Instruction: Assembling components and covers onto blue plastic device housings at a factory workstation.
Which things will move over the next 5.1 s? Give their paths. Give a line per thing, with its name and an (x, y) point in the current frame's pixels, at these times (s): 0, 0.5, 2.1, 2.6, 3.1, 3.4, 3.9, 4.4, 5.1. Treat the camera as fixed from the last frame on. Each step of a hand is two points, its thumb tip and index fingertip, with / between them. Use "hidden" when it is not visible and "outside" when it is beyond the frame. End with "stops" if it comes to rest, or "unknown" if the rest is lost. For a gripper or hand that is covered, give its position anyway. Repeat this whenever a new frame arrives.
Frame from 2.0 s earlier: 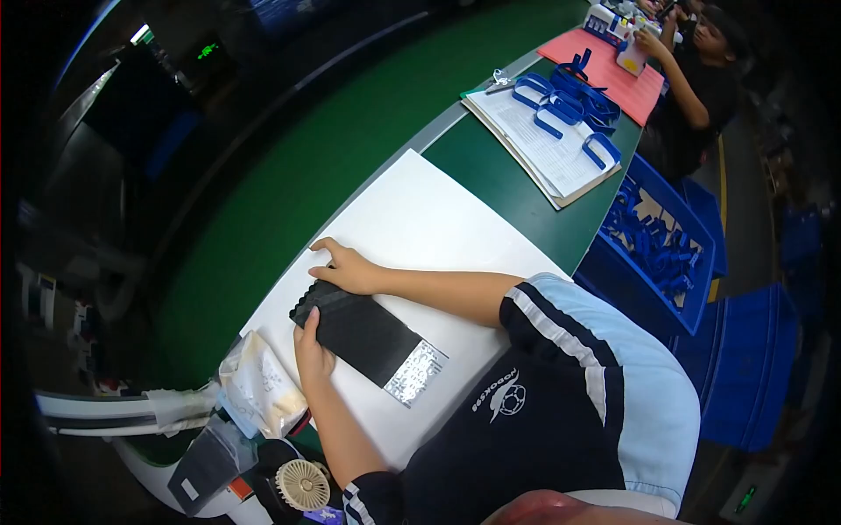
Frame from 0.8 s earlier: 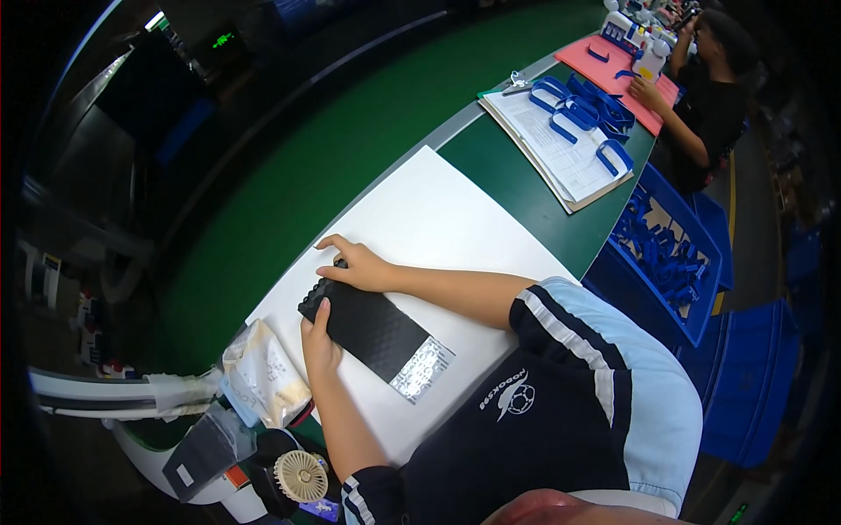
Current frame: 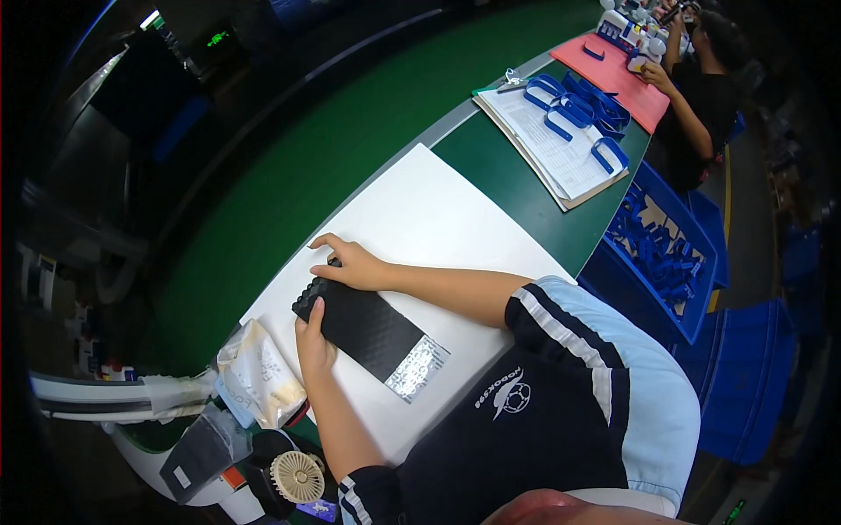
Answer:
black sheet of adhesive pads: (368, 332) (369, 332) (368, 332) (368, 333) (370, 334) (368, 337) (376, 323) (367, 334) (379, 312)

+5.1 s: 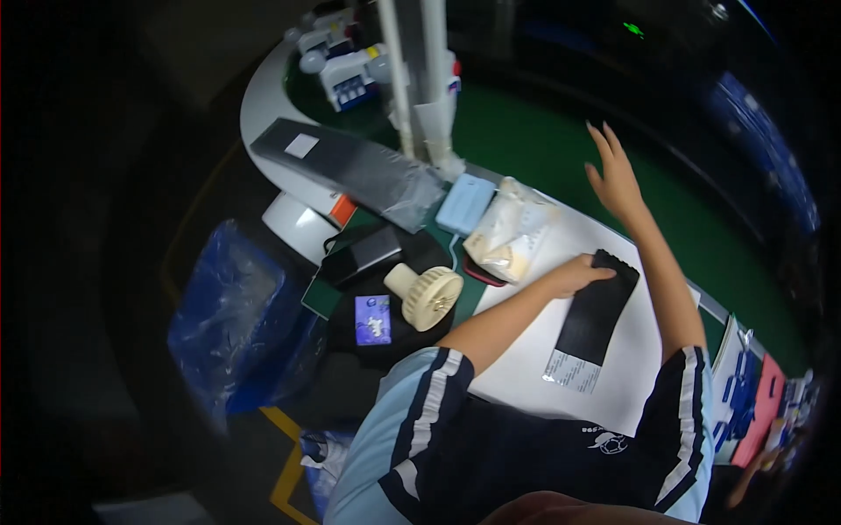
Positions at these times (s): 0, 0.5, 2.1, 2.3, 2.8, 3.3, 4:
black sheet of adhesive pads: (593, 318) (588, 353) (589, 398) (599, 384) (610, 366) stops
blue and white toy housing: (444, 72) hidden (671, 343) (665, 321) (677, 308) stops
left hand: (614, 274)/(620, 271) (616, 283)/(623, 267) (591, 407)/(609, 399) (608, 384)/(623, 376) (618, 364)/(631, 352) stops
right hand: (592, 165)/(591, 126) (441, 65)/(433, 56) (664, 246)/(669, 226) (649, 259)/(661, 233) (677, 356)/(676, 354) (675, 347)/(671, 347) (675, 350)/(674, 354)

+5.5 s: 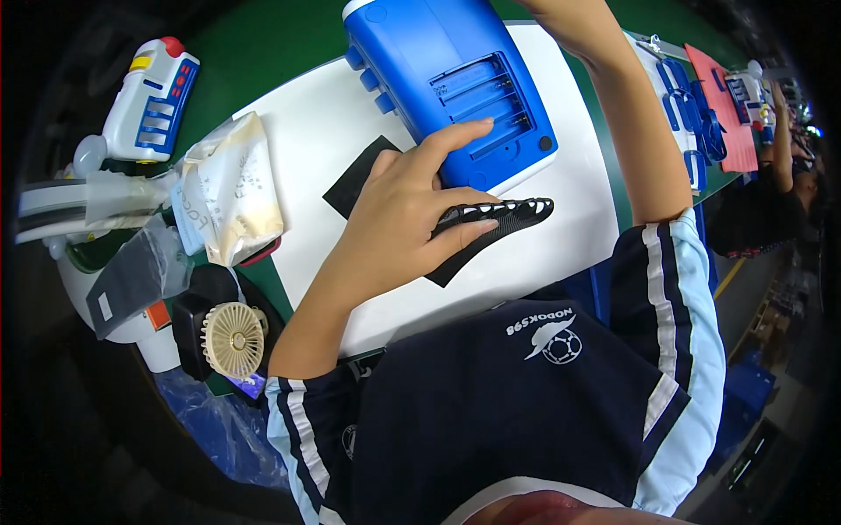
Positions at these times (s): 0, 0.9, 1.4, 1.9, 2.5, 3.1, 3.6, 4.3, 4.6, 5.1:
black sheet of adhesive pads: (467, 236) (468, 240) (466, 238) (469, 235) (464, 238) (471, 245) (467, 250) (458, 255) stops
blue and white toy housing: (453, 89) (439, 85) (453, 84) (460, 87) (451, 86) (455, 80) (460, 82) (460, 84) (490, 64) outside
left hand: (479, 233)/(479, 201) (487, 227)/(470, 197) (495, 223)/(472, 192) (498, 224)/(491, 180) (496, 220)/(483, 180) (495, 224)/(484, 192) (498, 225)/(488, 189) (489, 242)/(481, 208) (496, 256)/(479, 231) (508, 279)/(496, 255)
right hand: outside (529, 198)/(530, 173) (481, 45)/(486, 28) outside (468, 96)/(463, 60) (534, 172)/(543, 166) (504, 164)/(507, 156) (534, 126)/(477, 148) (579, 84)/(535, 65) outside

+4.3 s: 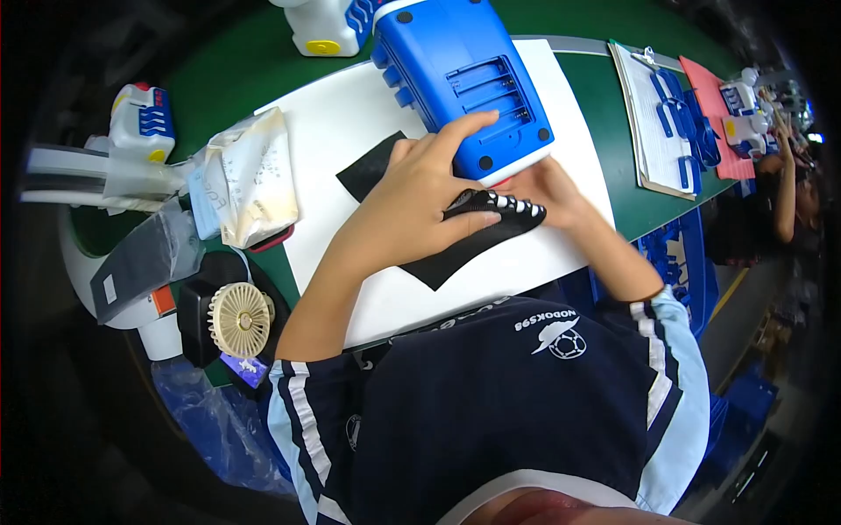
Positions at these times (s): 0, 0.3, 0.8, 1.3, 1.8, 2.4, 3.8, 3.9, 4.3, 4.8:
black sheet of adhesive pads: (460, 239) (458, 240) (458, 242) (451, 251) (461, 272) (505, 239) (512, 235) stops
blue and white toy housing: (463, 89) (490, 74) outside outside outside hidden hidden hidden hidden hidden
blue and white toy housing: (328, 24) (328, 24) (328, 24) outside (526, 148) (481, 119) (491, 126) (491, 126) (496, 122) (501, 115)
left hand: (488, 225)/(481, 196) (495, 239)/(480, 219) (507, 263)/(496, 244) (510, 296)/(503, 275) (475, 301)/(487, 281) (509, 243)/(490, 222) (519, 247)/(499, 224) (518, 247)/(498, 225) (516, 239)/(500, 216) (530, 242)/(499, 220)
right hand: (530, 130)/(478, 151) (570, 89)/(531, 74) outside outside (451, 62)/(448, 17) (567, 157)/(562, 123) (570, 192)/(570, 186) (569, 192)/(570, 187) (572, 209)/(578, 171) (565, 71)/(564, 66)

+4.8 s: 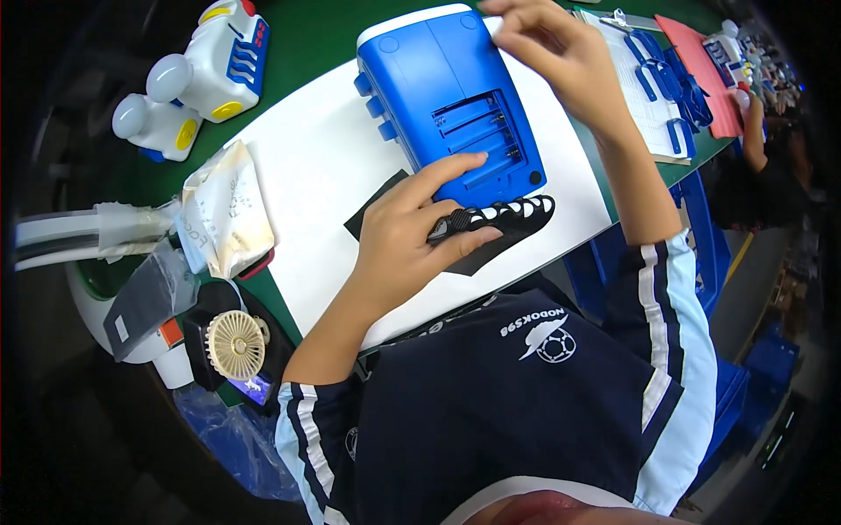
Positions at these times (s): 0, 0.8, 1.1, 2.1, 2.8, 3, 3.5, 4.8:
black sheet of adhesive pads: (480, 234) (479, 233) (481, 231) (481, 231) (476, 239) (482, 237) (483, 239) (479, 253)
left hand: (494, 240)/(462, 220) (491, 239)/(464, 219) (500, 233)/(466, 218) (503, 235)/(469, 218) (502, 226)/(480, 203) (500, 228)/(478, 207) (504, 230)/(478, 207) (504, 251)/(471, 219)
right hand: (508, 47)/(507, 42) (480, 12)/(483, 2) (514, 140)/(520, 118) (400, 27)/(414, 23) (497, 221)/(500, 193) (511, 208)/(520, 198) (514, 221)/(520, 203) (501, 198)/(519, 186)

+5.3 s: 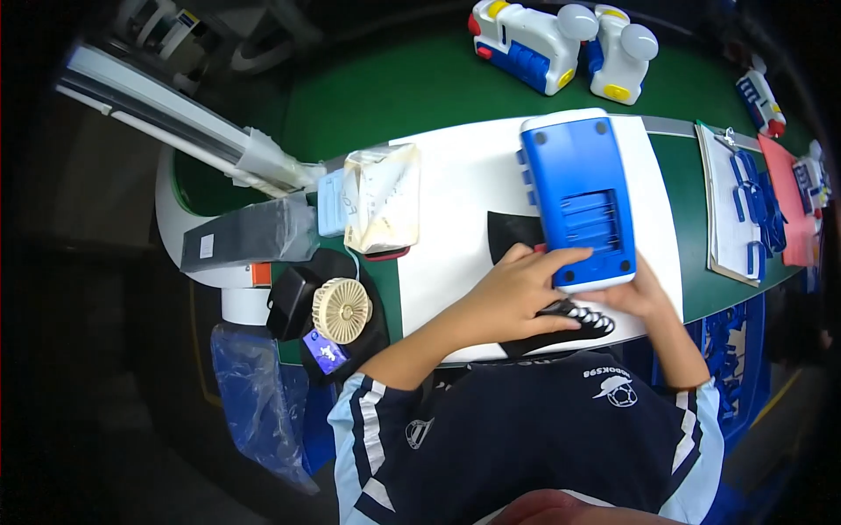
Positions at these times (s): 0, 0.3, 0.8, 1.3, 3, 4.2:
black sheet of adhesive pads: (541, 312) (510, 324) (500, 309) (509, 309) (522, 322) (574, 327)
blue and white toy housing: (578, 199) (512, 199) (469, 36) (497, 42) (497, 42) hidden
blue and white toy housing: (618, 59) (618, 59) (618, 59) (652, 65) (717, 197) (717, 197)
blue and white toy housing: (526, 46) (526, 46) (526, 46) (526, 46) (691, 119) (567, 218)
small round black pad: (626, 265) (577, 253) hidden hidden hidden hidden
left hand: (569, 332)/(561, 305) (522, 331)/(520, 303) (515, 322)/(510, 260) (521, 321)/(526, 285) (533, 349)/(531, 330) (571, 330)/(548, 315)
right hand: (620, 232)/(583, 238) (574, 215)/(533, 215) (467, 70)/(510, 29) (658, 47)/(673, 35) (702, 40)/(720, 12) (634, 157)/(626, 143)

